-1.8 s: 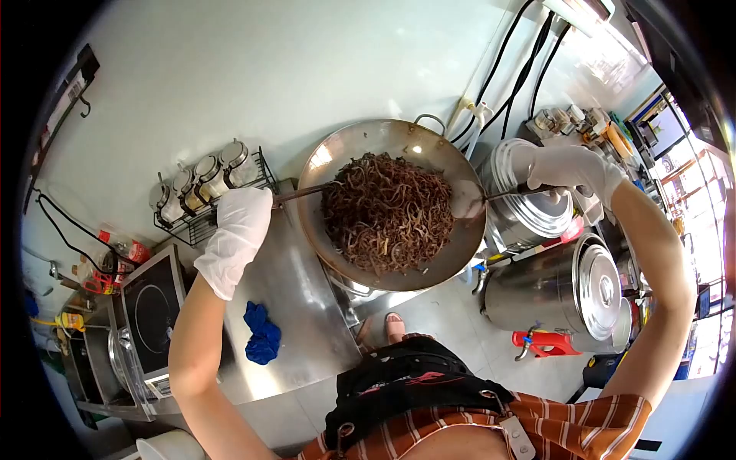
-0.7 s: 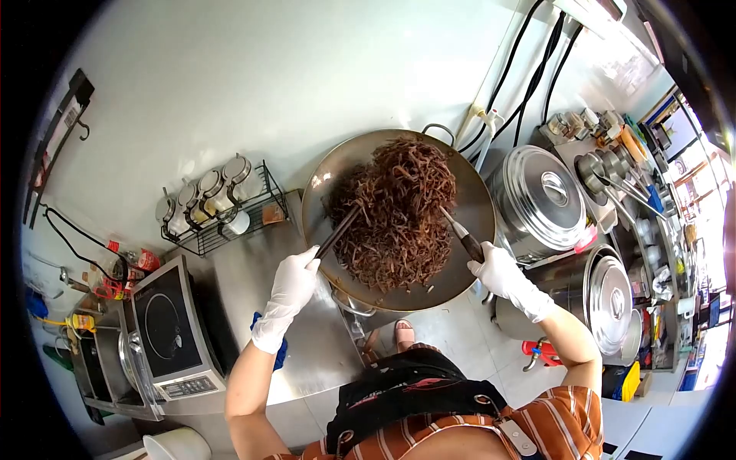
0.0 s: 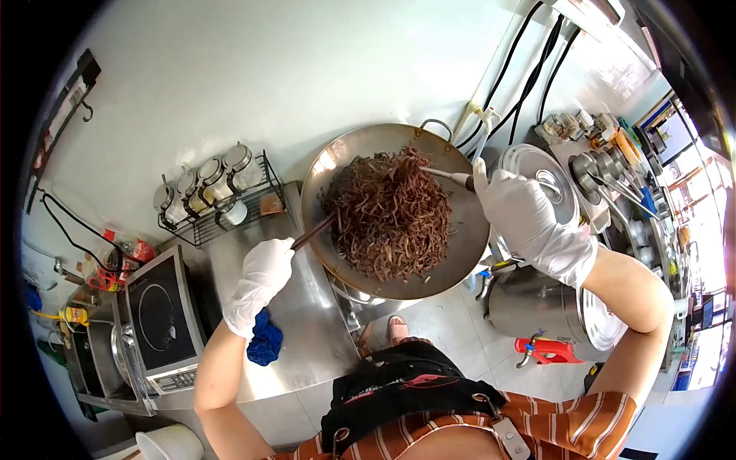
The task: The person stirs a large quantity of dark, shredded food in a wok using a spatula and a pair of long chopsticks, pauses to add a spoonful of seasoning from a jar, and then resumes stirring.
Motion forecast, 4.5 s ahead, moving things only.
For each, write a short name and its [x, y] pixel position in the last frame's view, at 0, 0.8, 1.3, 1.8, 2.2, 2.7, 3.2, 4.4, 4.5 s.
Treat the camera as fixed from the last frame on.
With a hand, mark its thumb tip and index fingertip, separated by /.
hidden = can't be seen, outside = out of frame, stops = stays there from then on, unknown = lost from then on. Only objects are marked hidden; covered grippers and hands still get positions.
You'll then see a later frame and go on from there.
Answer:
metal spatula with wooden handle: [446, 175] [477, 235] [438, 231] [445, 233] [443, 232] [456, 242] [448, 225] [458, 166] [469, 163]
pair of long chopsticks: [311, 233] [286, 238] [336, 232] [348, 231] [354, 237] [349, 244] [362, 223] [315, 228] [305, 220]
dark shredded food: [388, 214] [381, 213] [388, 194] [395, 197] [394, 201] [397, 204] [399, 203] [401, 217] [400, 217]
left hand: [291, 253]/[291, 244] [260, 249]/[259, 249] [325, 253]/[325, 248] [337, 259]/[334, 248] [345, 264]/[343, 255] [342, 264]/[339, 256] [354, 249]/[349, 236] [278, 249]/[279, 243] [271, 241]/[271, 236]
right hand: [500, 196]/[484, 164] [520, 222]/[540, 217] [444, 249]/[451, 255] [447, 253]/[458, 261] [445, 255]/[458, 256] [457, 261]/[464, 262] [451, 251]/[461, 258] [521, 177]/[521, 172] [525, 176]/[526, 173]

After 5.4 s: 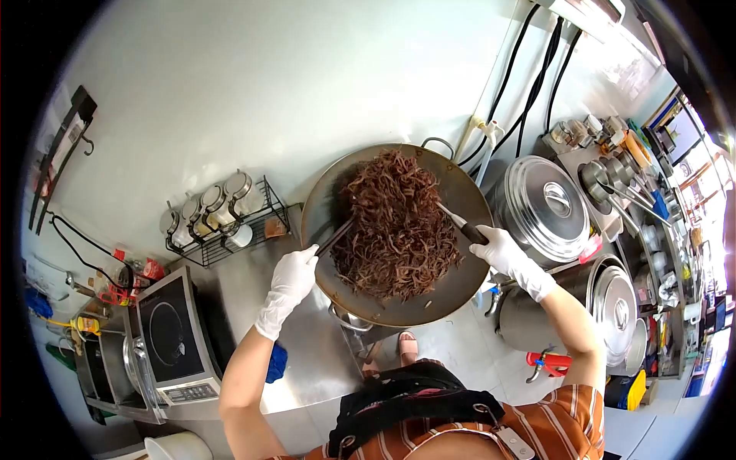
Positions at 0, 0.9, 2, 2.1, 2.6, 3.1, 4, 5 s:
metal spatula with wooden handle: [455, 220] [482, 230] [460, 237] [463, 239] [480, 233] [447, 251] [452, 252] [456, 259]
pair of long chopsticks: [332, 239] [283, 266] [340, 262] [336, 269] [296, 276] [322, 266] [334, 267] [299, 272]
dark shredded food: [394, 225] [383, 257] [389, 237] [389, 239] [386, 242] [379, 228] [392, 227] [376, 236]
left hand: [316, 259]/[317, 249] [245, 288]/[258, 271] [321, 288]/[322, 275] [315, 295]/[317, 282] [273, 292]/[276, 283] [304, 281]/[305, 277] [321, 297]/[321, 283] [283, 286]/[286, 279]
right hand: [472, 249]/[477, 244] [529, 223]/[532, 218] [479, 276]/[490, 267] [486, 278]/[498, 267] [519, 235]/[531, 226] [452, 272]/[463, 275] [460, 284]/[470, 280] [473, 270]/[489, 272]

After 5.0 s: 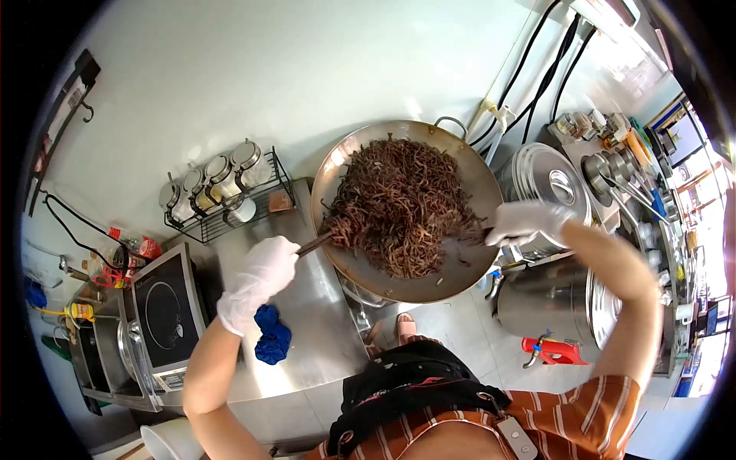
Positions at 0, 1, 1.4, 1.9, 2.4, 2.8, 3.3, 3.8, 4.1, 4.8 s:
metal spatula with wooden handle: [475, 235] [465, 202] [473, 177] [466, 199] [463, 194] [510, 182] [464, 189] [470, 227] [489, 216] [504, 242]
pair of long chopsticks: [313, 244] [349, 248] [346, 213] [373, 180] [308, 213] [326, 183] [362, 178] [338, 242] [334, 258] [297, 232]
dark shredded food: [398, 207] [407, 210] [415, 222] [432, 220] [428, 234] [422, 223] [413, 204] [416, 223] [417, 236] [406, 228]
left hand: [296, 259]/[299, 252] [333, 279]/[332, 262] [318, 217]/[318, 220] [329, 161]/[325, 160] [257, 211]/[255, 209] [284, 192]/[284, 193] [346, 193]/[344, 194] [312, 266]/[314, 253] [300, 281]/[306, 265] [265, 240]/[261, 237]
right hand: [492, 246]/[508, 249] [491, 254]/[501, 245] [527, 236]/[530, 207] [513, 235]/[513, 229] [517, 201]/[519, 199] [551, 200]/[554, 197] [474, 211]/[479, 205] [521, 284]/[512, 253] [558, 269]/[539, 237] [531, 220]/[532, 212]

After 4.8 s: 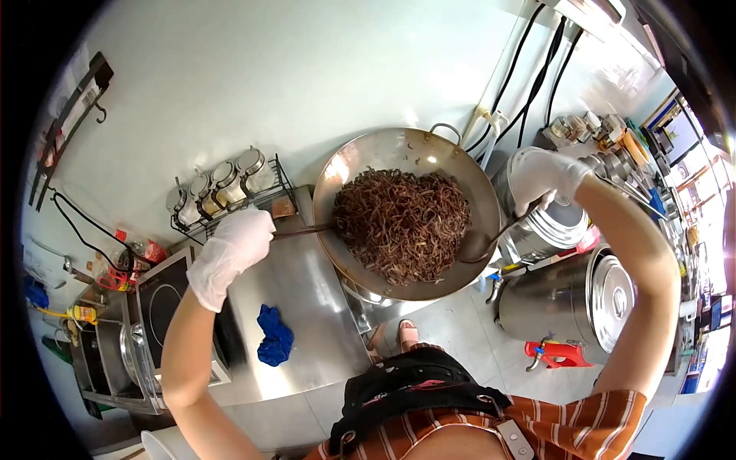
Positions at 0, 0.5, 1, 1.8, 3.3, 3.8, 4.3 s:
metal spatula with wooden handle: [497, 237] [454, 234] [465, 216] [467, 187] [462, 205] [470, 198] [506, 212]
pair of long chopsticks: [299, 231] [339, 237] [346, 233] [314, 233] [343, 231] [337, 237] [308, 222]
dark shredded food: [401, 224] [406, 207] [410, 208] [399, 217] [406, 203] [409, 215] [400, 212]
left hand: [269, 238]/[265, 235] [332, 250]/[331, 244] [333, 255]/[332, 247] [294, 249]/[292, 250] [330, 266]/[332, 249] [316, 259]/[316, 249] [290, 239]/[287, 239]
right hand: [521, 215]/[523, 208] [461, 250]/[469, 255] [482, 247]/[493, 247] [528, 199]/[541, 189] [479, 253]/[488, 249] [512, 224]/[518, 218] [545, 215]/[556, 210]

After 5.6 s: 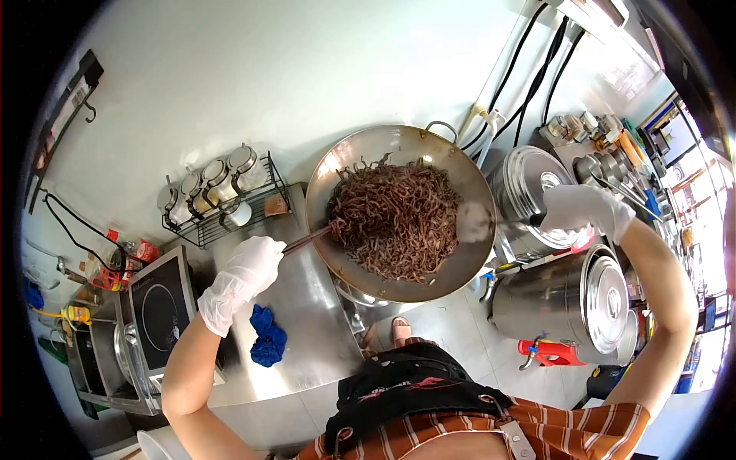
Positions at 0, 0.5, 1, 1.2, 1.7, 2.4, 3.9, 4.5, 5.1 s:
metal spatula with wooden handle: [504, 223] [438, 237] [464, 226] [465, 219] [446, 220] [448, 228] stops
pair of long chopsticks: [304, 240] [336, 248] [353, 238] [350, 241] [331, 253] [300, 291] stops
glass jar of yellow seasoning: [198, 194] [198, 194] [198, 194] [198, 194] [198, 194] [196, 192] [395, 218] [395, 225] [364, 218]
dark shredded food: [393, 219] [390, 205] [396, 207] [393, 203] [395, 213] [397, 207] stops
left hand: [280, 256]/[282, 250] [315, 275]/[316, 266] [329, 274]/[331, 260] [326, 278]/[327, 263] [320, 268]/[322, 265] [201, 205]/[190, 199] [386, 253]/[376, 250] [391, 266]/[379, 257] [359, 252]/[351, 246]
right hand: [544, 231]/[563, 231] [440, 255]/[447, 259] [475, 260]/[489, 256] [480, 258]/[494, 249] [481, 262]/[481, 234] [489, 274]/[497, 243] [440, 254]/[439, 234] [430, 242]/[427, 231] [456, 223]/[446, 221]

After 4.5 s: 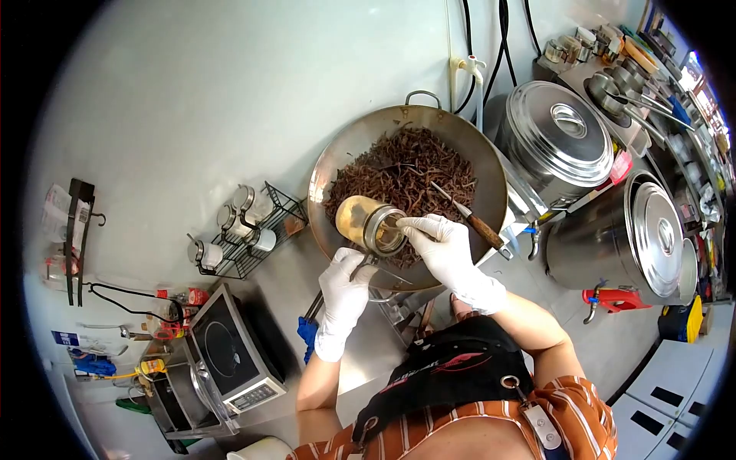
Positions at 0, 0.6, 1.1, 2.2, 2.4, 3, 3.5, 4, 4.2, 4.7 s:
metal spatula with wooden handle: [455, 205] [455, 205] [455, 205] [455, 205] [455, 205] [451, 202] [432, 166] [428, 137] [460, 128] [458, 187]
pair of long chopsticks: [313, 307] [313, 307] [313, 307] [313, 307] [313, 307] [313, 307] [334, 268] [300, 260] [275, 271] [331, 223]
glass jar of yellow seasoning: [369, 224] [343, 224] [301, 241] [204, 265] [185, 254] [212, 244] stops
small seasoning spoon: [393, 224] [393, 214] [426, 150] hidden hidden hidden hidden hidden hidden hidden
dark shredded food: [406, 182] [406, 182] [406, 182] [406, 182] [406, 182] [406, 182] [400, 197] [399, 201] [397, 201] [402, 192]
left hand: [377, 264]/[364, 259] [348, 257]/[339, 254] [312, 274]/[305, 274] [203, 282]/[218, 286] [182, 264]/[197, 269] [202, 256]/[213, 256] [327, 297]/[321, 284] [285, 277]/[285, 259] [262, 284]/[268, 267] [328, 244]/[330, 237]
right hand: [407, 232]/[401, 221] [432, 203]/[423, 203] [458, 138]/[451, 137] [320, 259]/[298, 230] [395, 261]/[385, 242] [484, 254]/[490, 219] [471, 191]/[471, 185] [485, 150]/[483, 142] [508, 154]/[495, 136] [461, 205]/[452, 195]

